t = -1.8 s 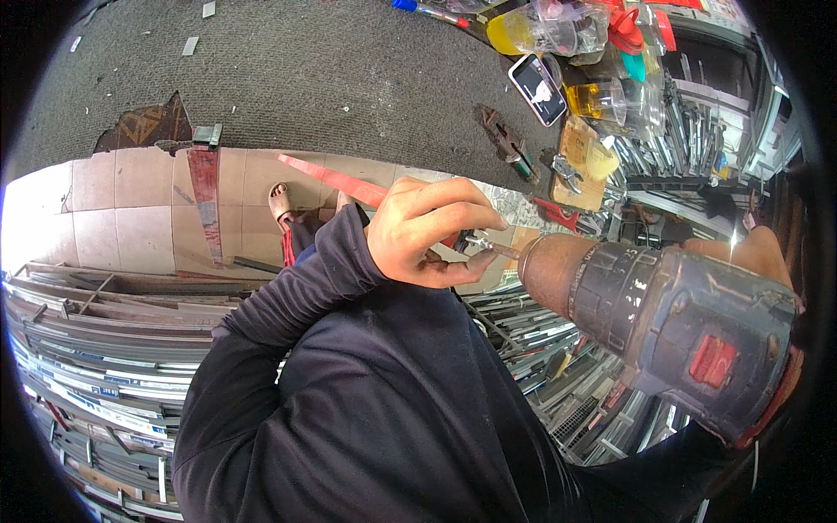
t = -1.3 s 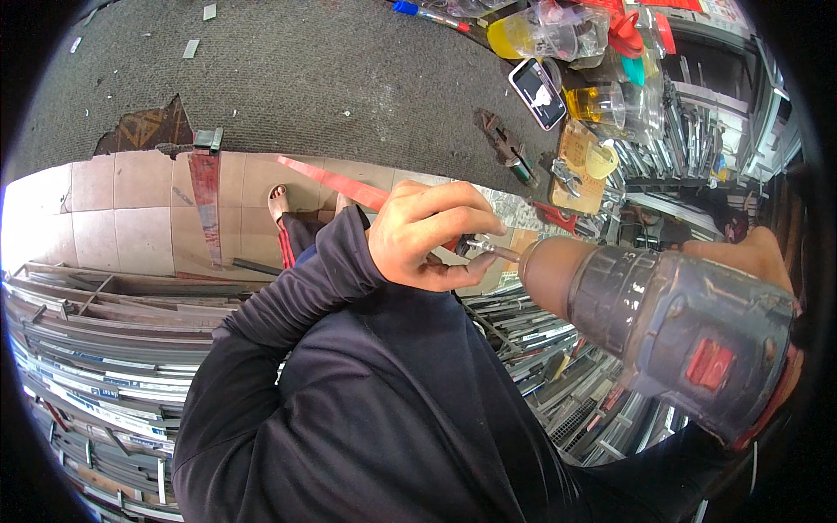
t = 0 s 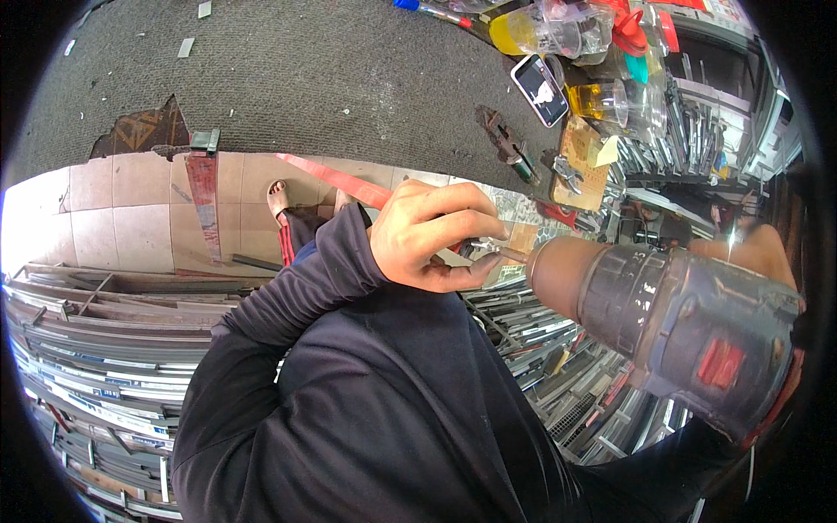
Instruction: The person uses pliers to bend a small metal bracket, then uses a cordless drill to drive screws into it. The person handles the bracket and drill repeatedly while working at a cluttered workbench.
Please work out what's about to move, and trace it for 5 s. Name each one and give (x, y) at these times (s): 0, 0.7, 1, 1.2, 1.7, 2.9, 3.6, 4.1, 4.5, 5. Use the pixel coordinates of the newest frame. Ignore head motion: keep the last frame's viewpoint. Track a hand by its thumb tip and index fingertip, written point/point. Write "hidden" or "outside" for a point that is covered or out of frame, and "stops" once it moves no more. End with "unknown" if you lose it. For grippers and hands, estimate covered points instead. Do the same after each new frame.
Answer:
grey and red cordless drill: (674, 327) (626, 335) (645, 321) (643, 322) (550, 262) (490, 161) (470, 157) (470, 155) (500, 150) (540, 158)
red-brown metal channel with end bracket: (447, 238) (439, 229) (376, 186) (359, 163) (439, 228) (429, 200) stops
left hand: (488, 262)/(501, 227) (478, 262)/(497, 222) (476, 266)/(499, 218) (458, 235)/(487, 184) (429, 174)/(458, 179) (396, 63)/(372, 119) outside outside outside outside
right hand: (654, 325)/(665, 301) (649, 327)/(661, 302) (646, 328)/(659, 303) (640, 330)/(654, 303) (517, 285)/(545, 255) (466, 188)/(474, 168) (447, 187)/(454, 169) (446, 182)/(457, 166) (477, 178)/(489, 159) (486, 159)/(552, 145)

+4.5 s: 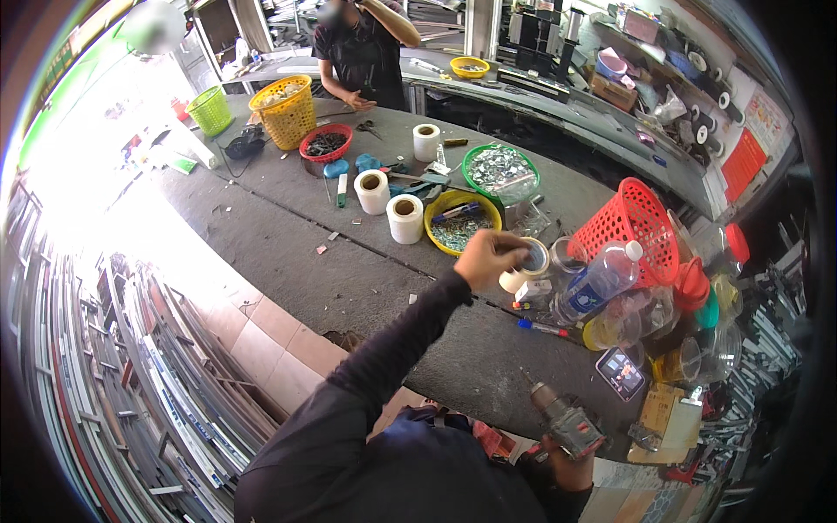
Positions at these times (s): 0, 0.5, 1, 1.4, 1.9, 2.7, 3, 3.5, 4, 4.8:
grey and red cordless drill: (568, 422) (585, 427) (582, 431) (574, 433) (574, 432) (576, 479) (585, 500) outside outside outside
red-brown metal channel with end bracket: (492, 439) (492, 439) (492, 439) (492, 439) (492, 439) (492, 439) (487, 452) (479, 456) (481, 473) (490, 481)
small silver screw: hidden (553, 315) (548, 329) (541, 341) (527, 346) (517, 374) (523, 402) (497, 464) (505, 487) (504, 490)
left hand: (522, 254)/(526, 248) (535, 316)/(554, 313) (532, 327)/(546, 331) (525, 338)/(540, 337) (514, 346)/(530, 341) (483, 422)/(522, 377) (473, 480)/(503, 454) (499, 472)/(500, 457) (511, 479)/(506, 474) (512, 482)/(509, 479)
right hand: (547, 440)/(560, 428) (549, 428)/(592, 417) (543, 432)/(580, 419) (542, 440)/(579, 425) (537, 437)/(585, 420) (548, 467)/(557, 455) (565, 483)/(580, 478) (572, 516)/(585, 505) outside outside

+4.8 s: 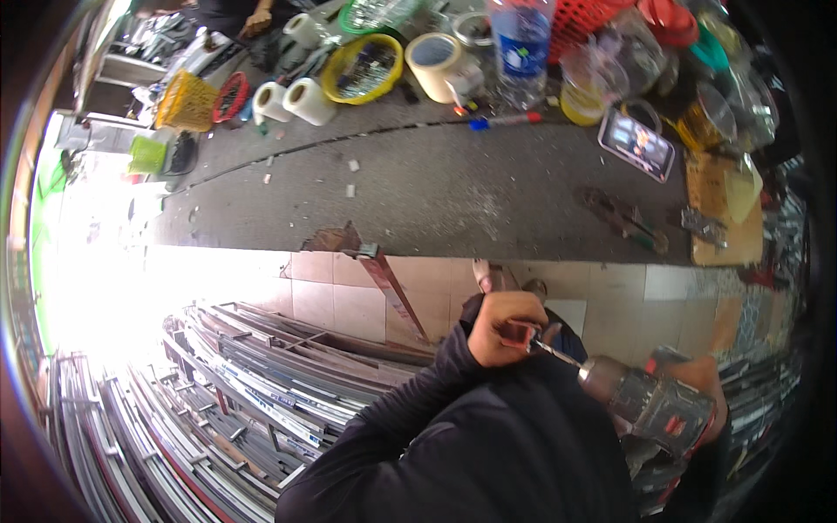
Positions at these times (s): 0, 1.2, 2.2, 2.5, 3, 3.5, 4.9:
grey and red cordless drill: (650, 403) (647, 440) (636, 444) (627, 444) (624, 452) (617, 456) (539, 168)
red-brown metal channel with end bracket: (519, 335) (521, 348) (517, 346) (518, 349) (516, 350) (513, 354) (459, 329)
small silver screw: (538, 344) (545, 355) (539, 354) (539, 359) (534, 358) (528, 360) hidden
left hand: (547, 328)/(539, 327) (556, 336)/(548, 336) (548, 339)/(541, 337) (547, 336)/(541, 336) (545, 337)/(536, 338) (543, 342)/(534, 341) (493, 331)/(476, 331)
right hand: (640, 427)/(647, 389) (634, 465)/(674, 430) (636, 466)/(662, 429) (638, 454)/(665, 436) (635, 455)/(662, 435) (629, 454)/(648, 430) (513, 193)/(494, 168)

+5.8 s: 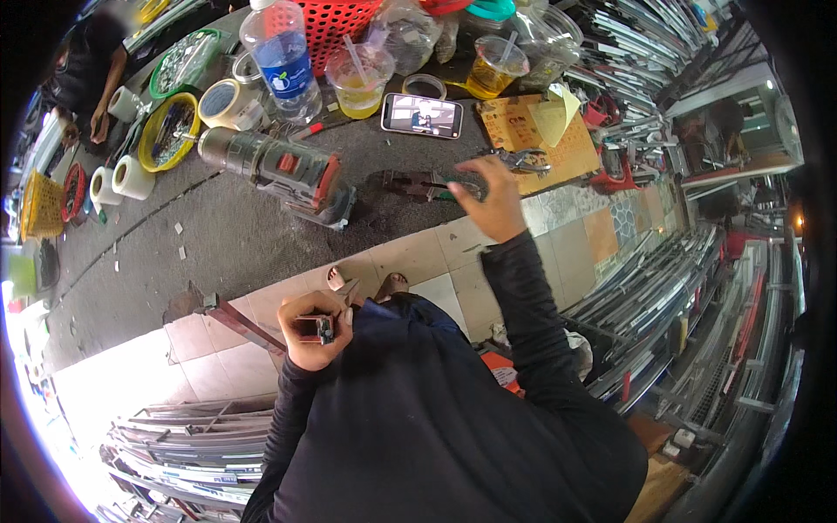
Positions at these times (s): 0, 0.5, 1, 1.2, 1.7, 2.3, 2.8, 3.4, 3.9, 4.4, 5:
grey and red cordless drill: (285, 170) (285, 170) (285, 170) (285, 170) (285, 170) (285, 170) (285, 170) (285, 170) (290, 162) (297, 138) (403, 317)
red-brown metal channel with end bracket: (315, 328) (357, 314) (394, 306) (396, 311) (403, 325) (404, 318) (367, 322) (332, 324) (336, 311) (338, 307) (331, 313)
green-handled cutting pliers: (425, 186) (420, 188) (486, 250) (469, 283) (446, 286) (480, 278) (434, 220) (413, 178) (397, 198) stops
left hand: (345, 316)/(335, 318) (382, 300)/(371, 304) (431, 288)/(414, 290) (444, 291)/(427, 287) (454, 314)/(438, 287) (454, 313)/(436, 269) (410, 294)/(392, 305) (359, 304)/(346, 315) (359, 300)/(345, 302) (359, 296)/(345, 297) (355, 300)/(336, 300)
right hand: (445, 190)/(456, 171) (432, 209)/(442, 185) (471, 268)/(477, 217) (482, 265)/(476, 223) (467, 273)/(478, 230) (522, 242)/(516, 210) (451, 239)/(452, 202) (418, 203)/(439, 167) (319, 182)/(319, 169) (312, 159)/(326, 130) (458, 330)/(449, 296)

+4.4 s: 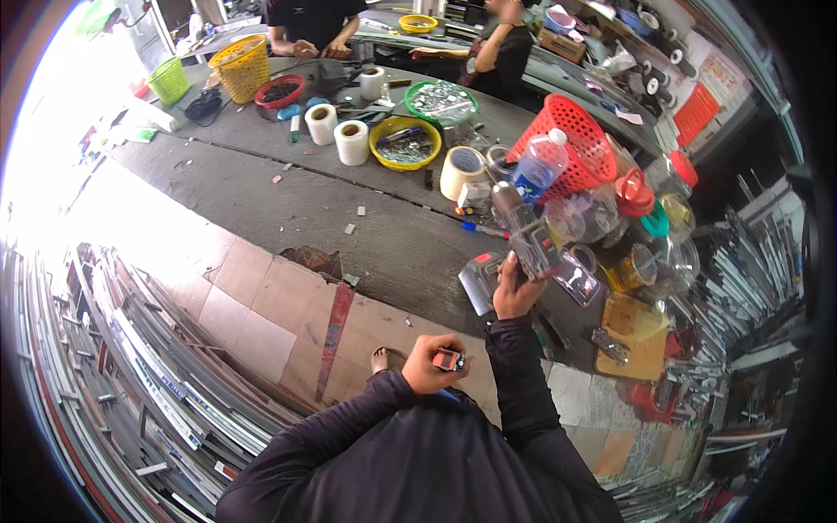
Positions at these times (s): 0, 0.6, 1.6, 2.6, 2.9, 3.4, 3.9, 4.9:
grey and red cordless drill: (523, 238) (543, 378) (551, 394) (568, 400) (585, 377) (559, 389) (558, 399) (559, 399)
left hand: (468, 363)/(458, 357) (467, 363)/(455, 354) (469, 361)/(459, 355) (475, 367)/(464, 364) (470, 355)/(460, 350) (457, 351)/(446, 353) (459, 354)/(451, 352) (465, 361)/(458, 356)
right hand: (505, 255)/(523, 244) (539, 416)/(544, 394) (551, 419)/(549, 408) (565, 440)/(577, 409) (565, 425)/(579, 401) (558, 413)/(553, 397) (551, 429)/(559, 413) (555, 429)/(561, 409)

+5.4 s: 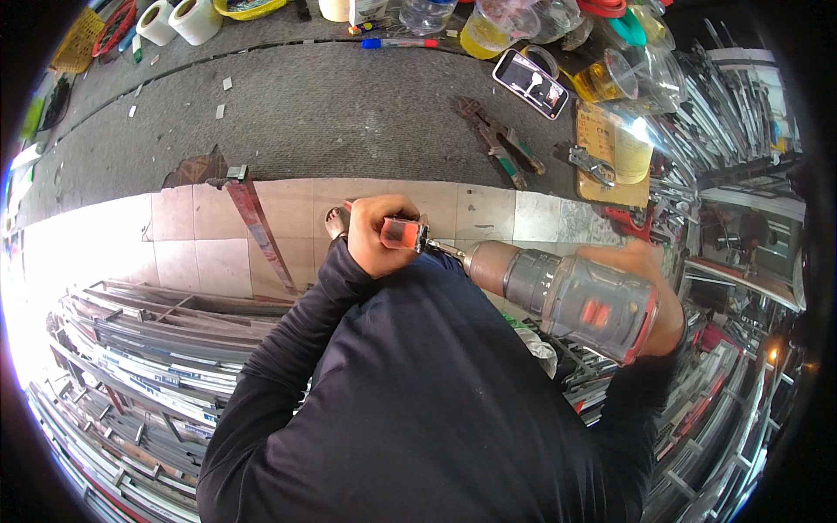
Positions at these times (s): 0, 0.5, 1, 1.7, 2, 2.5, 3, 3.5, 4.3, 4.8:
grey and red cordless drill: (572, 293) (571, 300) (601, 255) (459, 42) (455, 15) (445, 18) stops
red-brown metal channel with end bracket: (403, 234) (408, 233) (406, 233) (388, 244) (373, 244) (384, 229) (368, 211) (381, 201) (385, 197) (376, 196)
green-handled cutting pliers: (498, 139) (498, 139) (498, 139) (498, 139) (498, 139) (486, 149) (483, 192) (449, 199) (445, 192) (432, 196)
left hand: (418, 232)/(410, 223) (425, 230)/(414, 223) (424, 229)/(414, 222) (411, 236)/(400, 236) (400, 233)/(390, 234) (409, 230)/(395, 221) (389, 202)/(379, 197) (400, 199)/(391, 193) (408, 197)/(393, 182) (388, 201)/(384, 188)
right hand: (569, 326)/(576, 288) (573, 337)/(592, 297) (584, 293)/(600, 259) (408, 73)/(403, 43) (403, 74)/(420, 43) (489, 184)/(513, 167) (457, 214)/(461, 186) (469, 217)/(468, 163) (450, 206)/(455, 176) (461, 216)/(456, 171)

